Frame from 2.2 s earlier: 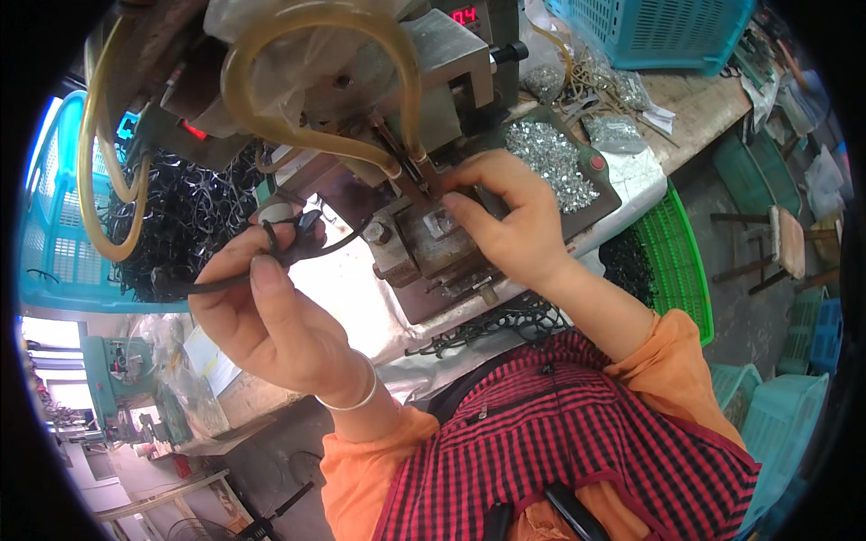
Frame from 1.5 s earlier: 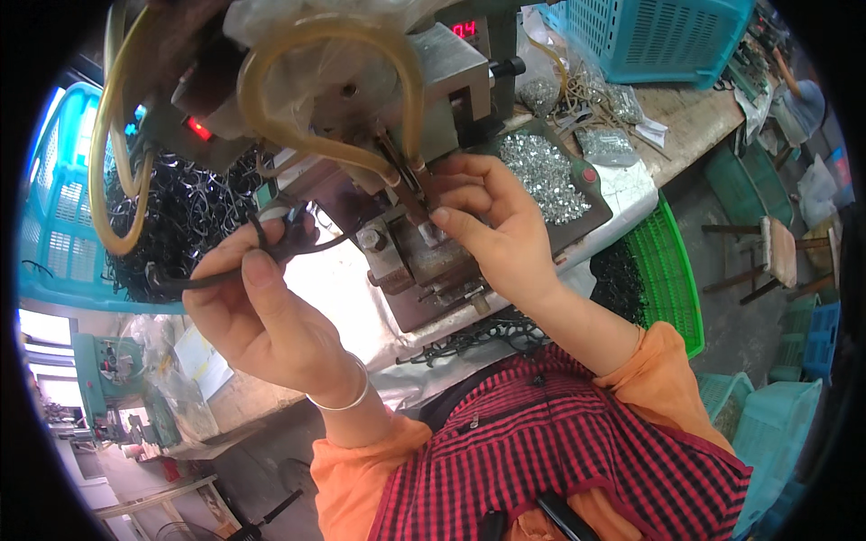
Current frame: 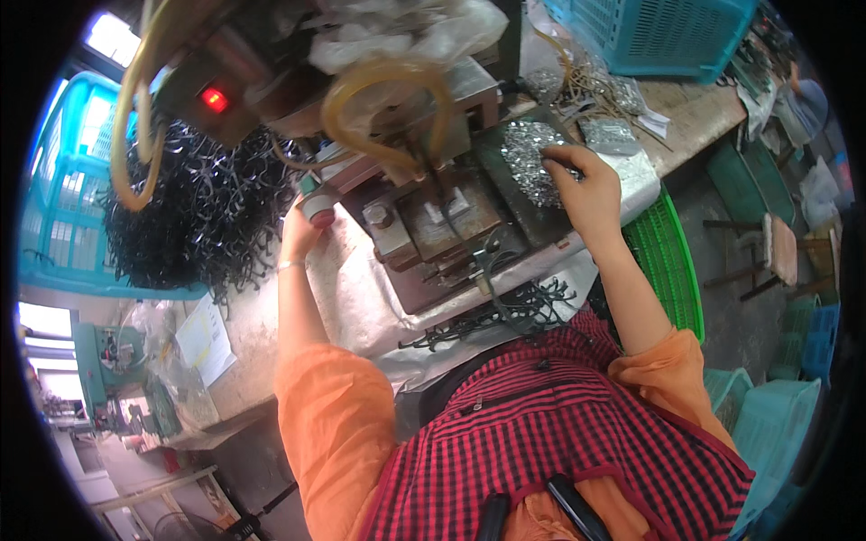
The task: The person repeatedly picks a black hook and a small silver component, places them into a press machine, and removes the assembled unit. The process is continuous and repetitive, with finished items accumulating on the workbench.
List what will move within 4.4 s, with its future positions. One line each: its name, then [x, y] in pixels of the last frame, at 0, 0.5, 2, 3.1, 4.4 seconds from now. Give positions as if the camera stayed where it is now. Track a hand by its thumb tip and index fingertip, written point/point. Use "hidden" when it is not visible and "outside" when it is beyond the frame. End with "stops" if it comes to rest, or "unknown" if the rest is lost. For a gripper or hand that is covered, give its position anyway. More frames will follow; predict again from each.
black plastic hook: hidden [321, 247] [484, 302] [479, 266] hidden
black plastic hook: hidden hidden hidden [299, 266] [467, 334]
left hand: [319, 220]/[312, 206] [317, 247]/[308, 238] [482, 291]/[497, 280] [275, 253]/[273, 249] [475, 330]/[484, 331]
right hand: [547, 167]/[548, 156] [458, 186]/[458, 152] [513, 161]/[504, 147] [462, 185]/[465, 138] [552, 311]/[535, 278]

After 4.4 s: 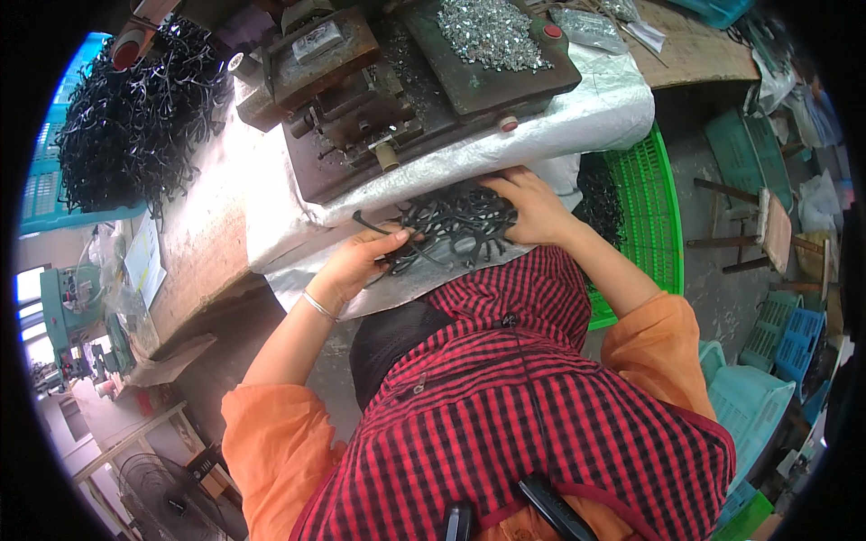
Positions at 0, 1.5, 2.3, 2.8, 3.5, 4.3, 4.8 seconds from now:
black plastic hook: [395, 238] [344, 275] [337, 265] [354, 143] [381, 100] [357, 101] [357, 101]
left hand: [404, 233]/[418, 237] [345, 266]/[357, 265] [337, 257]/[354, 260] [333, 110]/[399, 119] [367, 70]/[432, 71] [220, 101]/[220, 111] [167, 144]/[171, 140]
right hand: [505, 225]/[487, 181] [519, 225]/[521, 227] [465, 81]/[480, 108] [490, 41]/[497, 31] [497, 46]/[502, 34] [513, 50]/[511, 39] [359, 32]/outside

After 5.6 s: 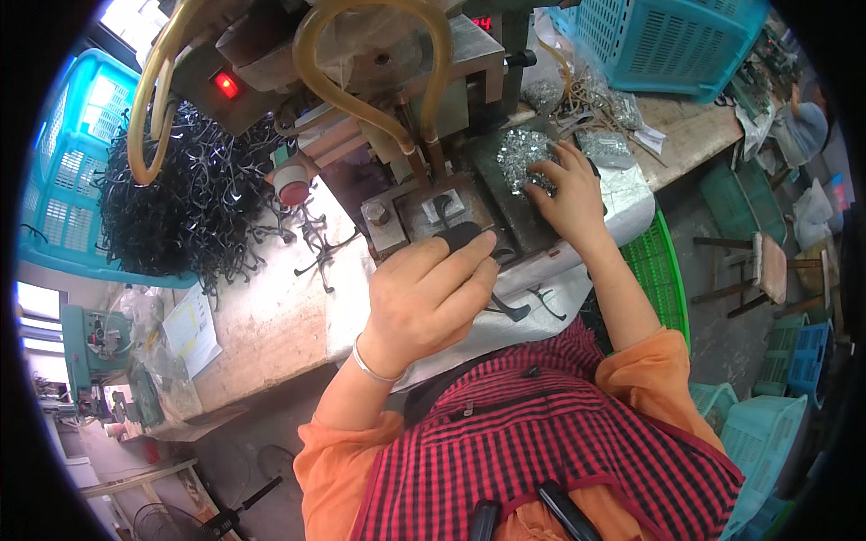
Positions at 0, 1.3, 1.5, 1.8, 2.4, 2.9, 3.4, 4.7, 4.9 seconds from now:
black plastic hook: hidden hidden [299, 221] [276, 257] [480, 261] [509, 256] [505, 250] hidden hidden
black plastic hook: hidden hidden hidden hidden [303, 256] [303, 256] [305, 245] [457, 254] [503, 253]
left hand: [473, 282]/[482, 267] [310, 217]/[300, 219] [296, 219]/[291, 220] [277, 236]/[250, 228] [468, 279]/[487, 267] [481, 300]/[487, 285] [317, 258]/[317, 247] [438, 277]/[446, 271] [477, 278]/[493, 262]
right hand: [535, 186]/[538, 169] [521, 187]/[518, 173] [464, 187]/[463, 156] [447, 192]/[451, 147] [538, 179]/[540, 168] [530, 175]/[531, 164] [523, 166]/[517, 157] [528, 190]/[525, 166] [544, 177]/[546, 167]

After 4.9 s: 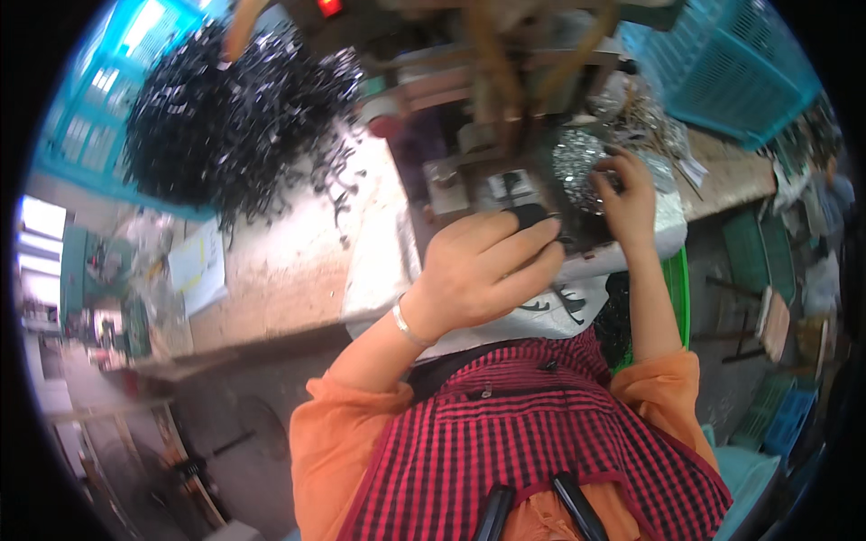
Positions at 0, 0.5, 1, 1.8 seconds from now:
black plastic hook: [544, 246] [583, 235] [569, 236] hidden
black plastic hook: [338, 210] [338, 210] [334, 188] [365, 151]
left hand: [530, 263]/[552, 251] [523, 265]/[535, 252] [335, 223]/[347, 212] [381, 158]/[338, 151]
right hand: [594, 182]/[598, 173] [581, 164]/[580, 153] [595, 170]/[594, 160] [513, 174]/[521, 131]

